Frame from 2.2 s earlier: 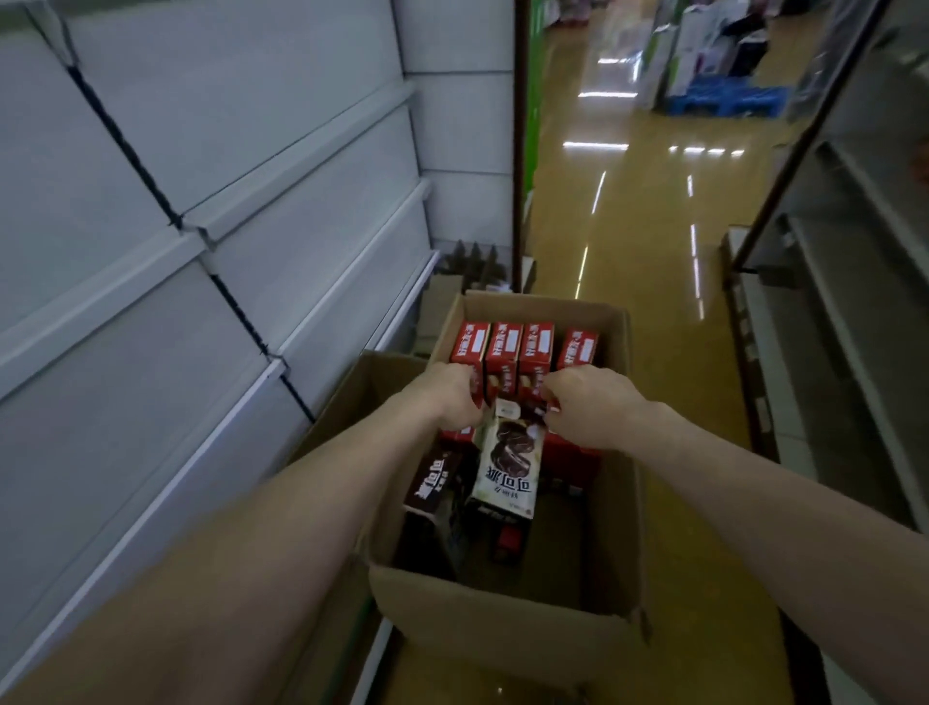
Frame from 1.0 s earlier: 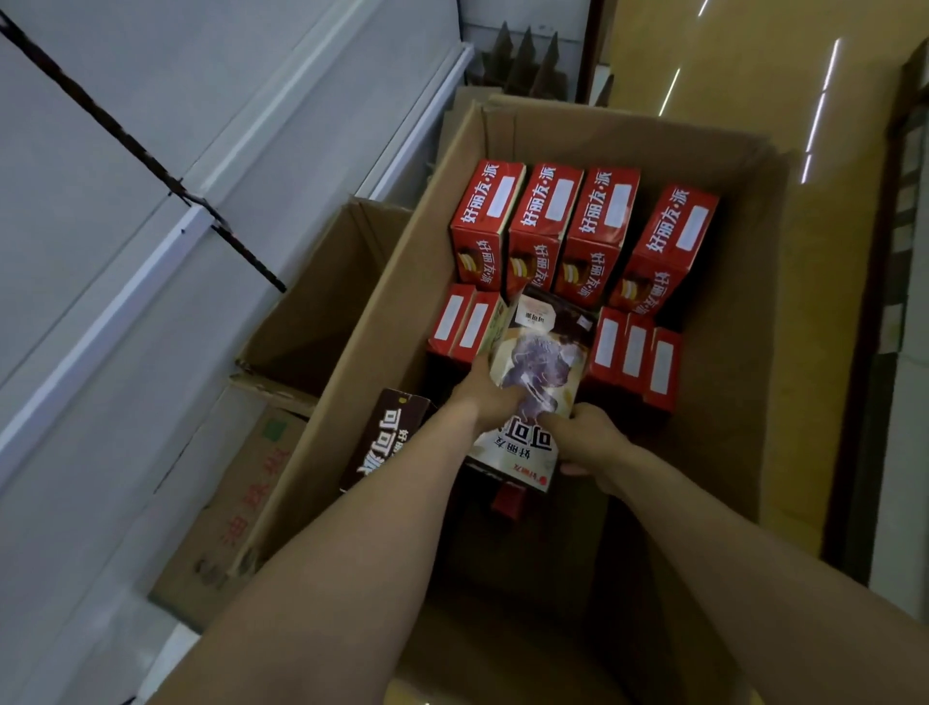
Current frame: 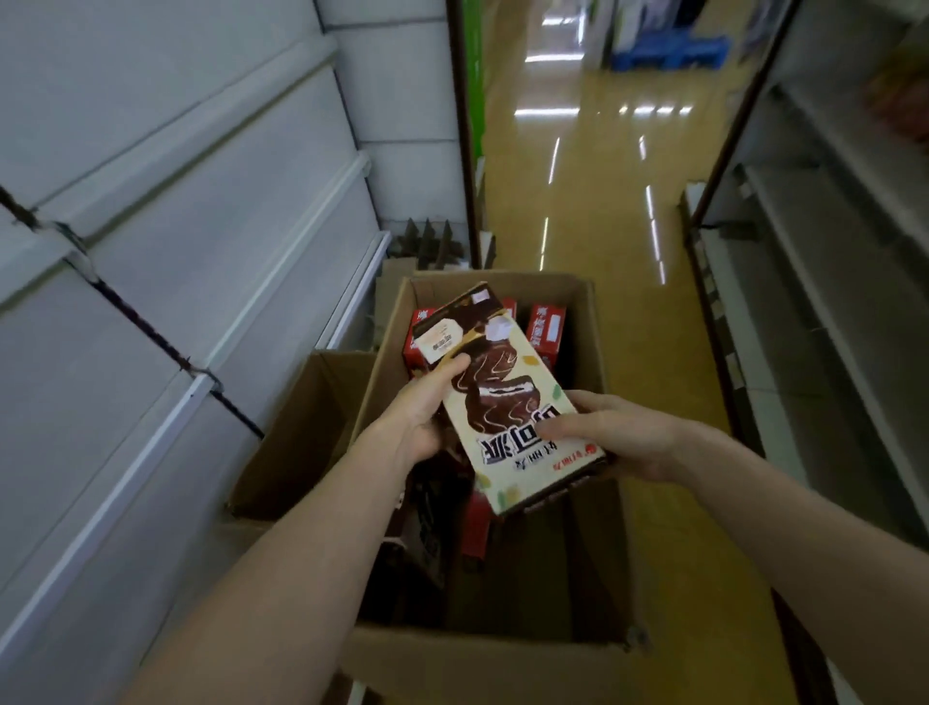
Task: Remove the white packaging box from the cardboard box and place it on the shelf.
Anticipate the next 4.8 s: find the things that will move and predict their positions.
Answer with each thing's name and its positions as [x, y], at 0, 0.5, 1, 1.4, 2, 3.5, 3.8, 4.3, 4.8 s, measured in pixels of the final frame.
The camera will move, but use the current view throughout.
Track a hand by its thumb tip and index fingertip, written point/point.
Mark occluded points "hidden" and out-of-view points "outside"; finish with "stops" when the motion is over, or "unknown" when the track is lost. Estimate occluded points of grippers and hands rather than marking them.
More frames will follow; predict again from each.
white and brown cocoa pie box: [505, 400] [648, 310] hidden hidden hidden hidden hidden hidden hidden
left hand: [475, 366]/[476, 372] [546, 268]/[521, 263] outside unknown
right hand: [532, 439]/[535, 412] [761, 308]/[825, 269] unknown

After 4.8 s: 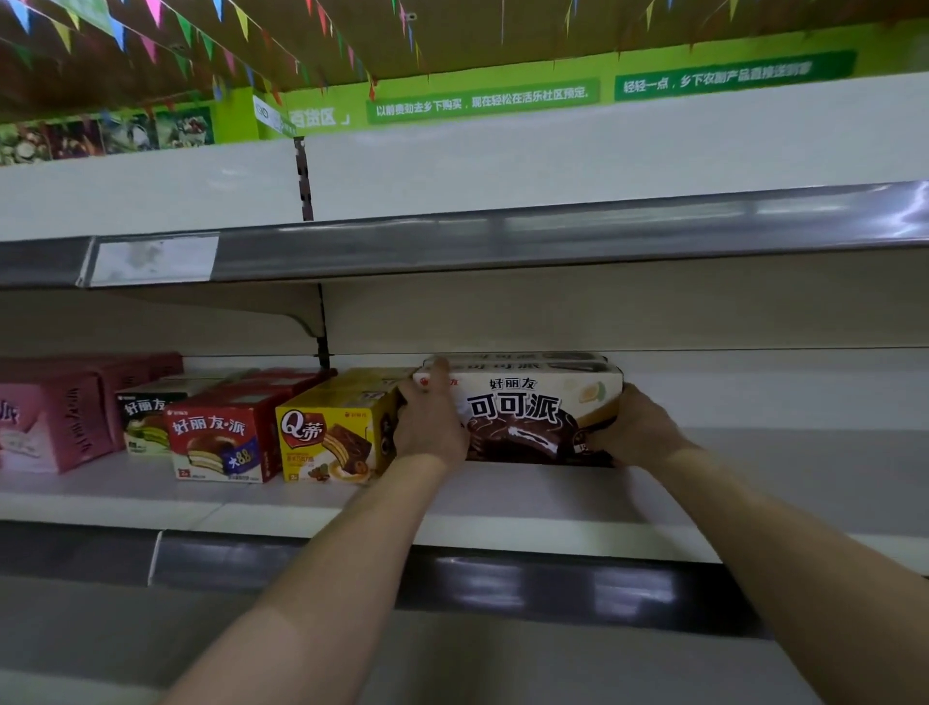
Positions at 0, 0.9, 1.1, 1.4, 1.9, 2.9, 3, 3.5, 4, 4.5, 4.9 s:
left hand: [460, 427]/[442, 362] [458, 406]/[473, 353] [462, 409]/[468, 349] [460, 406]/[468, 354] [373, 457]/[360, 418] unknown
right hand: [579, 442]/[597, 405] [563, 412]/[551, 360] [559, 423]/[542, 381] [540, 417]/[525, 375] [426, 476]/[412, 447] unknown

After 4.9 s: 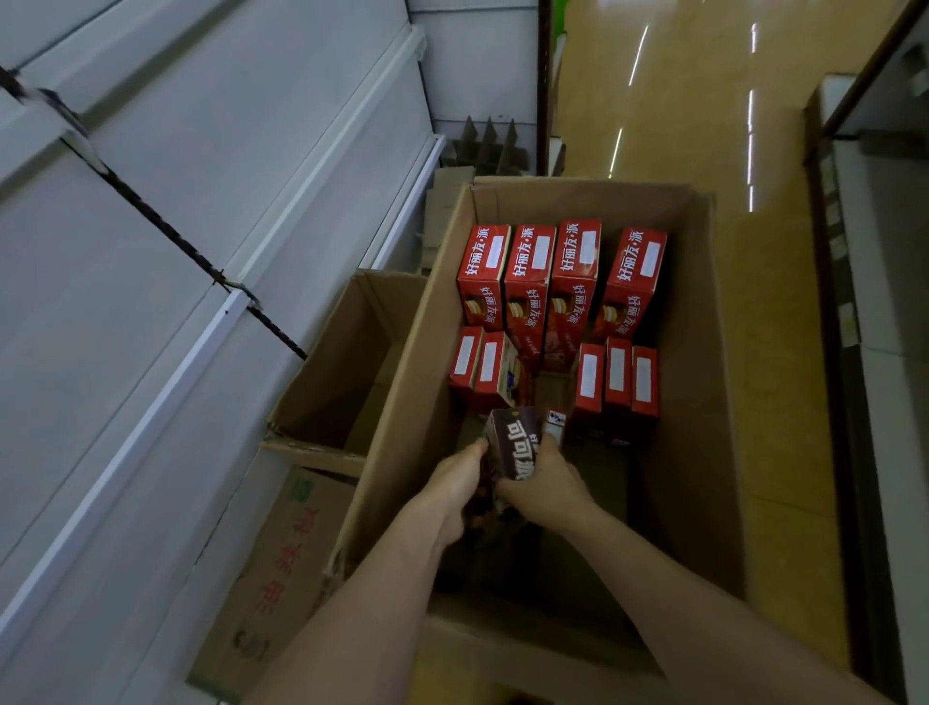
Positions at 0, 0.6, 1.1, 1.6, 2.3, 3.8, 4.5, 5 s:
white and brown cocoa pie box: [508, 462] [621, 393] hidden hidden hidden hidden hidden hidden
left hand: [489, 440]/[497, 458] [496, 387]/[515, 407] [763, 146]/[721, 189] unknown
right hand: [492, 488]/[527, 432] [728, 378]/[708, 368] outside unknown

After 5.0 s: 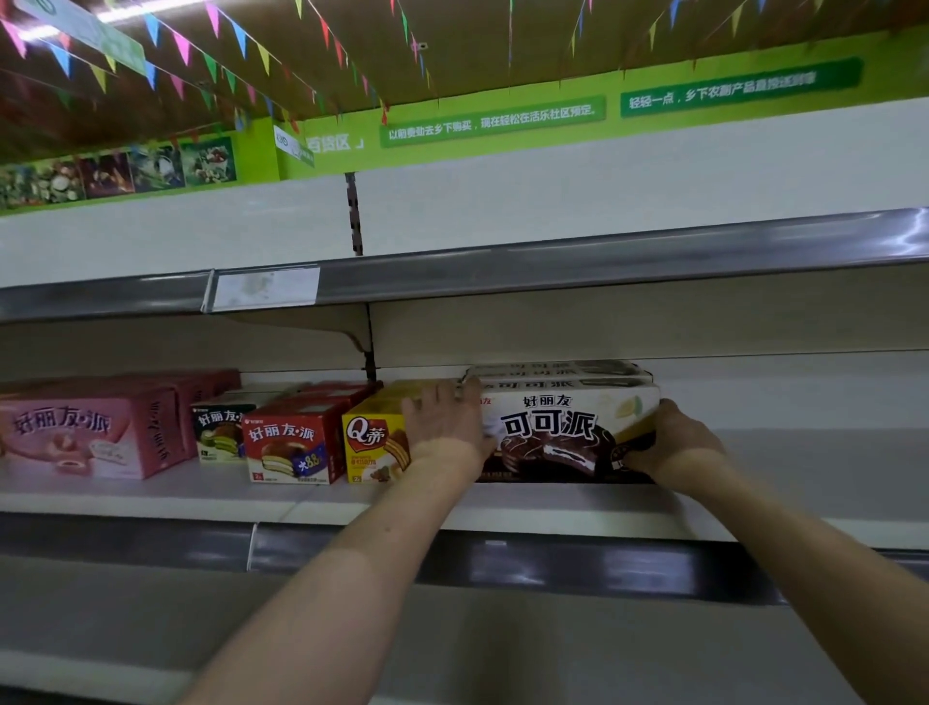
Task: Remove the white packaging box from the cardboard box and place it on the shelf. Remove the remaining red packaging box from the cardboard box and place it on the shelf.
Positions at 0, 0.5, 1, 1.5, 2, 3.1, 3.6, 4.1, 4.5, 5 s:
left hand: [494, 430]/[470, 373] [494, 426]/[517, 365] [499, 441]/[516, 363] [360, 529]/[343, 488] unknown
right hand: [624, 456]/[649, 421] [630, 443]/[640, 354] [586, 454]/[570, 390] [403, 544]/[389, 498] unknown

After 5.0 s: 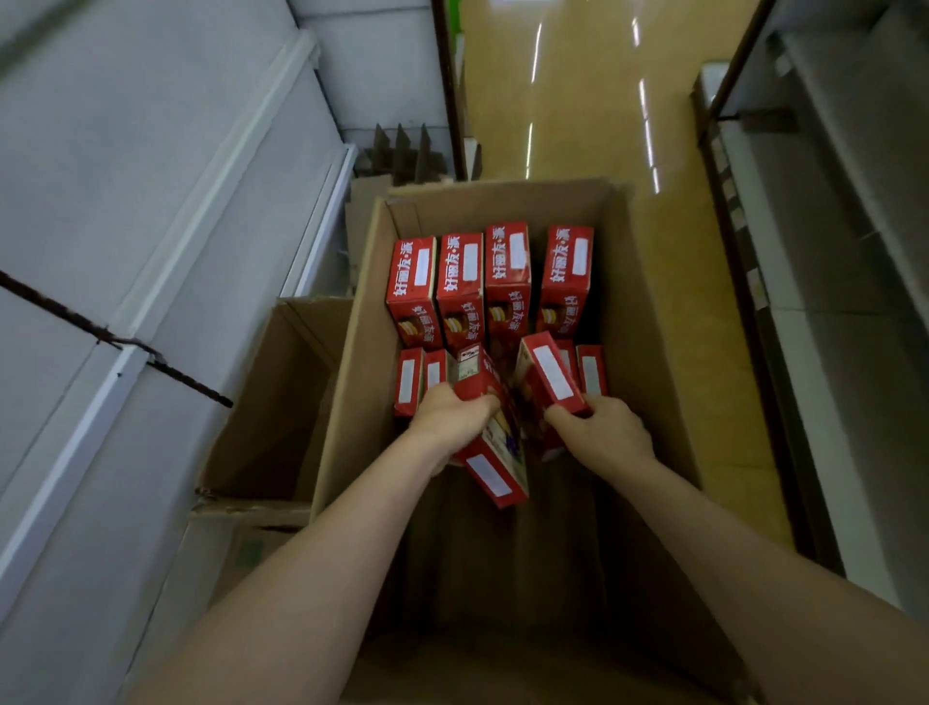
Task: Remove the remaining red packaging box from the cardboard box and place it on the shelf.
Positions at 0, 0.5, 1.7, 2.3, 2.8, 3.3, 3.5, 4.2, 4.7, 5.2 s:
small red choco pie box: [489, 429] [588, 298] hidden hidden hidden hidden hidden hidden hidden hidden
small red choco pie box: [549, 387] [805, 224] hidden hidden hidden hidden hidden hidden hidden hidden
left hand: [495, 398]/[478, 393] [593, 333]/[570, 281] unknown
right hand: [544, 406]/[562, 402] [921, 209]/[892, 211] unknown

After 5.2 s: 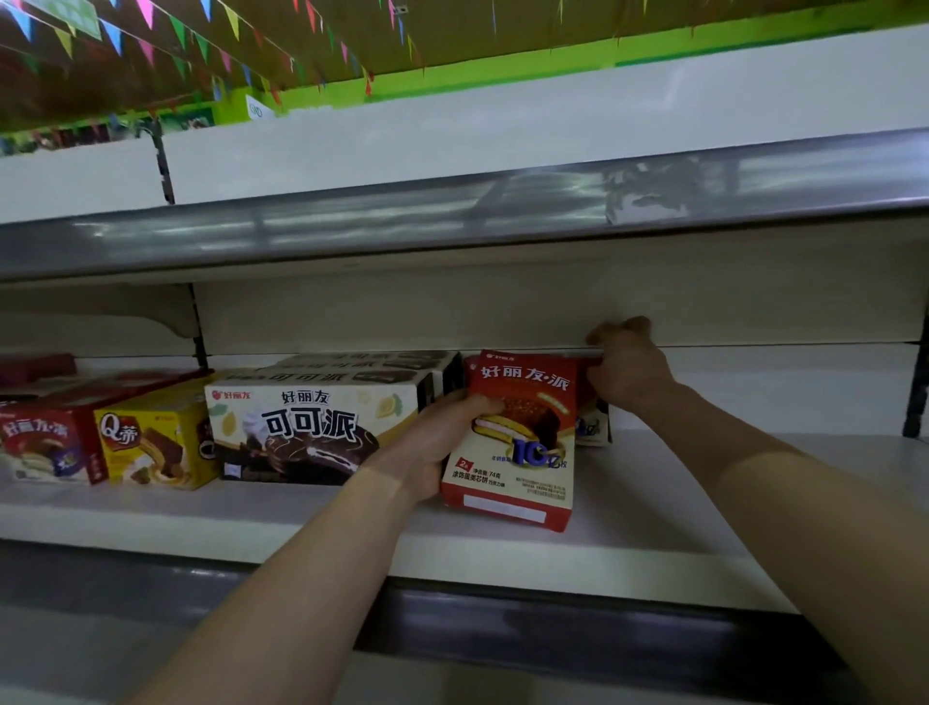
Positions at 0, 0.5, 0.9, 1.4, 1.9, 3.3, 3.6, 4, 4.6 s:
small red choco pie box: [514, 439] [544, 418] [578, 424] [548, 412] [587, 426] [542, 407] stops
small red choco pie box: [585, 400] [542, 355] stops
left hand: [505, 408]/[509, 407] [515, 410]/[523, 408] [610, 430]/[591, 390] [540, 423]/[535, 403] [560, 435]/[558, 428] [494, 441]/[498, 350] [508, 441]/[504, 352] [528, 452]/[515, 356] [506, 450]/[502, 365]
right hand: [595, 367]/[592, 341] [576, 357]/[577, 374] [531, 359]/[550, 382] [590, 416]/[599, 425] [602, 368]/[605, 388] [580, 430]/[606, 405] [581, 426]/[603, 405] [576, 432]/[600, 405] [562, 437]/[551, 394]

